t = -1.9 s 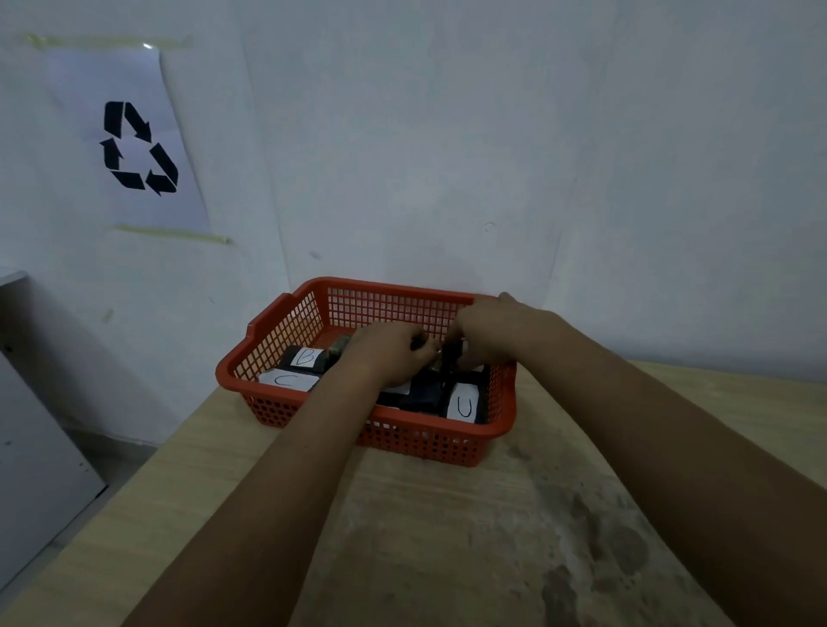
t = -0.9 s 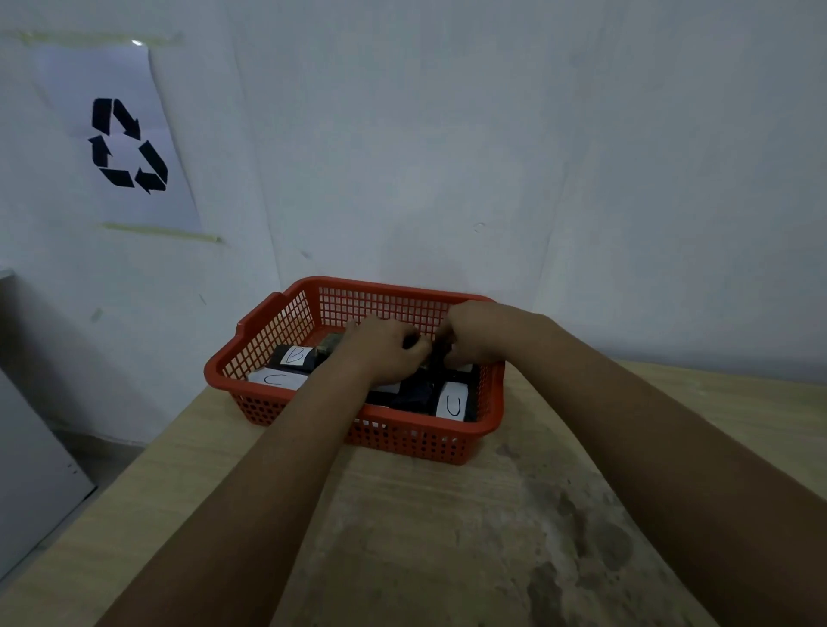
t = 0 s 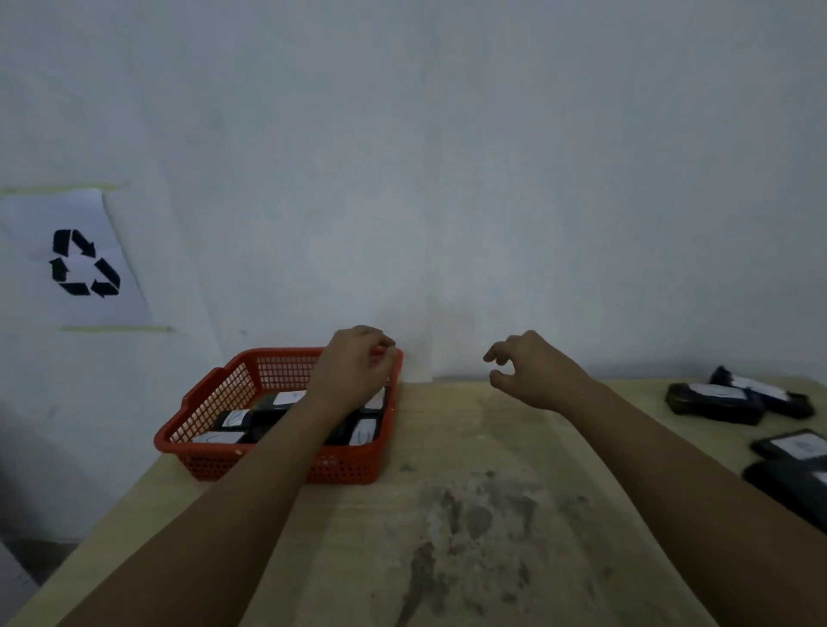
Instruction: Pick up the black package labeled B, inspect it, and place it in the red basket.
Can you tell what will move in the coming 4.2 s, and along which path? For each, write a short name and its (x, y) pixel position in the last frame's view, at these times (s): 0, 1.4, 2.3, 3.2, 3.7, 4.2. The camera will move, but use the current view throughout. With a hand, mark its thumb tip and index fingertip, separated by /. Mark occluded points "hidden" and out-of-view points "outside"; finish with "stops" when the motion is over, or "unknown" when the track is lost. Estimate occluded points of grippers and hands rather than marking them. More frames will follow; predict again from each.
chunky black package labeled B: (762, 392) (770, 386) (628, 391) (562, 410) (565, 417) (564, 423)
left hand: (392, 349)/(392, 344) (733, 411)/(712, 391) (593, 396)/(592, 397) (539, 446)/(538, 433) stops
right hand: (489, 370)/(486, 355) (787, 412)/(780, 394) (621, 437)/(626, 397) (556, 446)/(556, 447) (564, 441)/(563, 443) (562, 439)/(564, 440)

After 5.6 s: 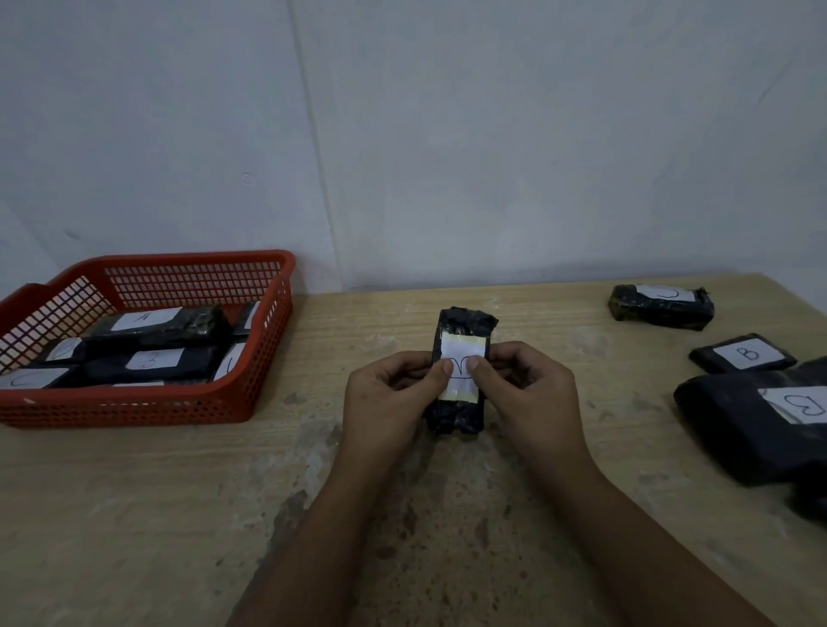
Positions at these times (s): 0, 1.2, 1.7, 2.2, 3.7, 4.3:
chunky black package labeled B: (461, 370) (463, 402) (468, 331) (463, 334) (459, 349) (454, 365)
left hand: (445, 367)/(444, 357) (448, 361)/(449, 355) (445, 347)/(445, 316) (444, 359)/(441, 336) (443, 357)/(440, 346) (427, 350)/(430, 346)
right hand: (475, 360)/(475, 356) (485, 353)/(483, 358) (482, 355)/(492, 329) (485, 352)/(485, 343) (477, 364)/(474, 364) (467, 367)/(467, 364)

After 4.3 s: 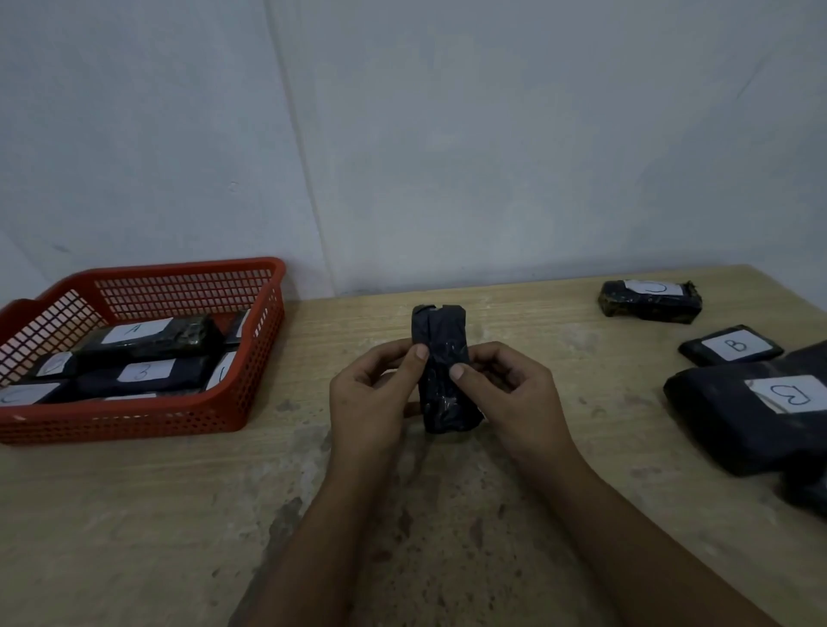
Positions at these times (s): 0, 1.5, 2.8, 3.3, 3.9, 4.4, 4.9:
chunky black package labeled B: (445, 367) (461, 341) (460, 320) (447, 338) (449, 349) (452, 352) (455, 367)
left hand: (417, 353)/(420, 349) (451, 362)/(438, 334) (445, 369)/(445, 359) (438, 359)/(433, 348) (436, 355)/(439, 350) stops
right hand: (457, 369)/(457, 365) (477, 354)/(481, 316) (461, 371)/(465, 355) (466, 364)/(466, 363) (464, 369)/(469, 369) (462, 365)/(465, 363) (464, 364)/(469, 360)

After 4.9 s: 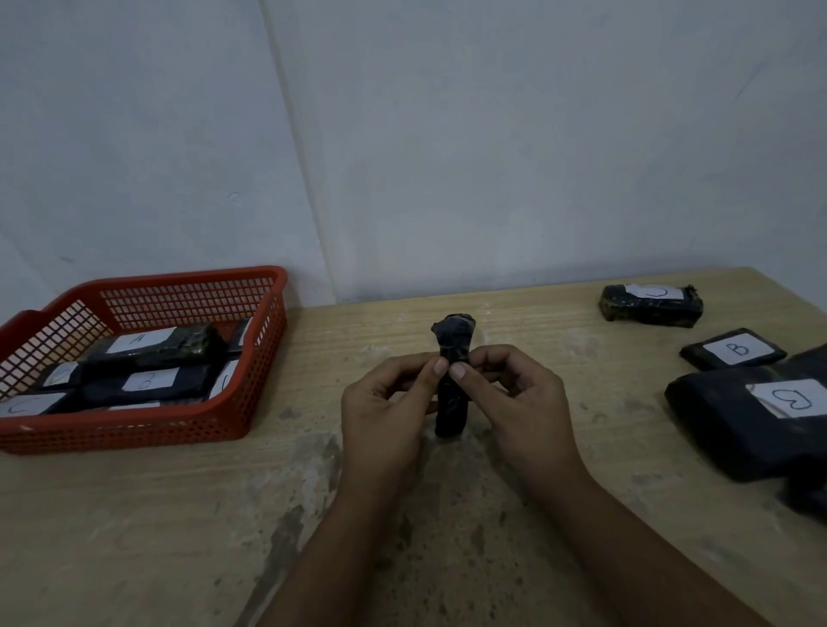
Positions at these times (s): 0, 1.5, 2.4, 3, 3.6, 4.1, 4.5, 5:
chunky black package labeled B: (452, 374) (458, 372) (450, 363) (452, 353) (435, 351) (340, 339) (156, 314) (161, 277)
left hand: (433, 366)/(439, 361) (452, 369)/(450, 354) (440, 366)/(438, 352) (461, 379)/(411, 320) (419, 363)/(382, 313) (323, 337)/(296, 286) (112, 321)/(108, 282) (158, 333)/(167, 318)
right hand: (461, 370)/(466, 367) (485, 358)/(475, 362) (465, 372)/(468, 370) (509, 342)/(488, 344) (470, 374)/(492, 314) (382, 384)/(382, 326) (212, 343)/(217, 295) (198, 303)/(209, 273)

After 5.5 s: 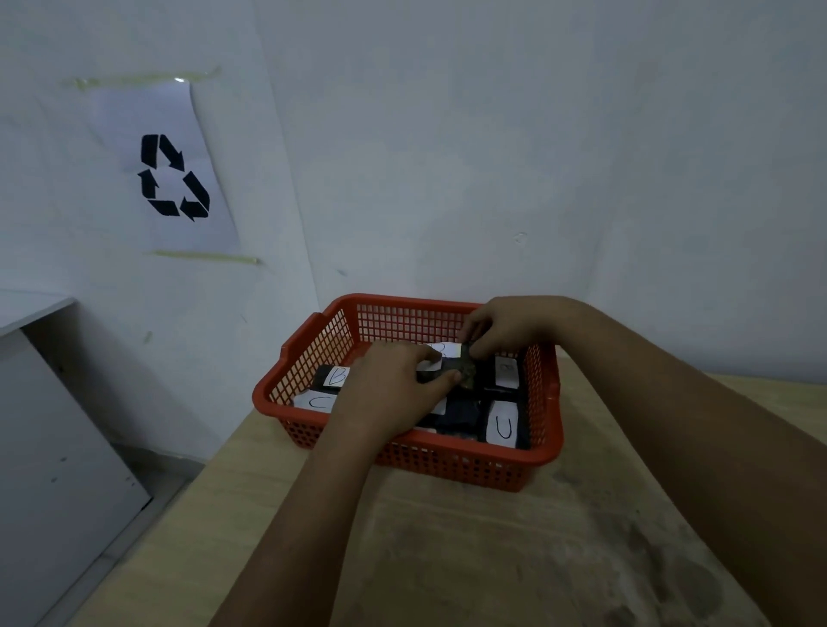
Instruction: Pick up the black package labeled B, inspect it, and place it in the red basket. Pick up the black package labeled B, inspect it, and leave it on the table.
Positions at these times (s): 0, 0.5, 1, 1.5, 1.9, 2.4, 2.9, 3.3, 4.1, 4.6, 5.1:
left hand: (457, 367)/(438, 355) (453, 364)/(437, 349) (454, 373)/(436, 350) (457, 362)/(430, 348) (479, 357)/(459, 343) outside/(799, 413) outside outside outside outside outside
right hand: (469, 350)/(462, 342) (466, 360)/(450, 350) (463, 360)/(450, 355) (474, 320)/(462, 314) (571, 322)/(555, 296) outside outside outside outside outside outside

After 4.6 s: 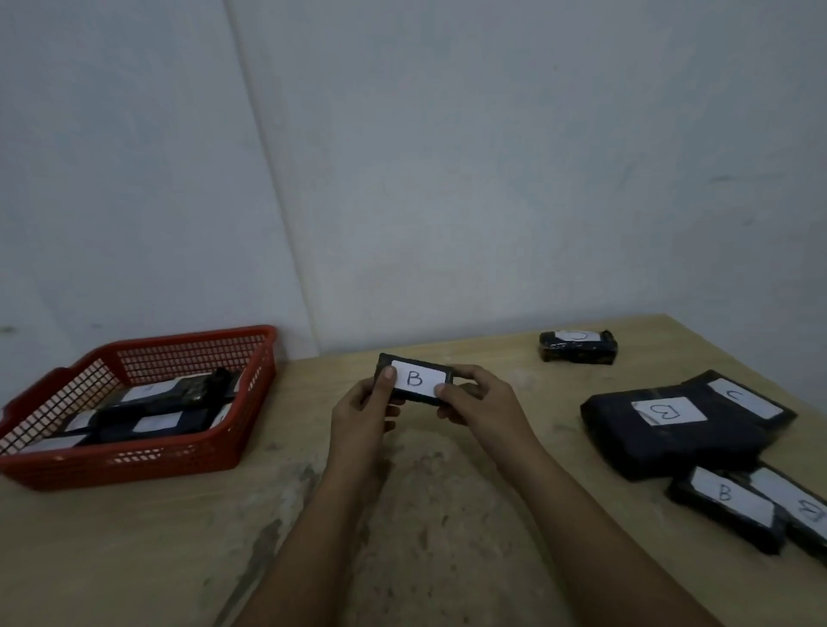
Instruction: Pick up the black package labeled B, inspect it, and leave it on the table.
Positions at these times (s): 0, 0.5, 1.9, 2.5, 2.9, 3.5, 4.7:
small flat black package labeled B: (415, 379) (407, 372) (412, 384) (414, 402) (425, 422) (417, 377) (417, 373)
left hand: (387, 370)/(397, 381) (403, 393)/(399, 372) (396, 388)/(402, 387) (394, 391)/(399, 389) (395, 383)/(405, 385) (392, 382)/(399, 368) (403, 390)/(404, 384)
right hand: (440, 386)/(441, 373) (424, 392)/(433, 385) (427, 407)/(426, 411) (433, 396)/(431, 408) (440, 387)/(440, 399) (435, 384)/(431, 369) (430, 397)/(431, 393)

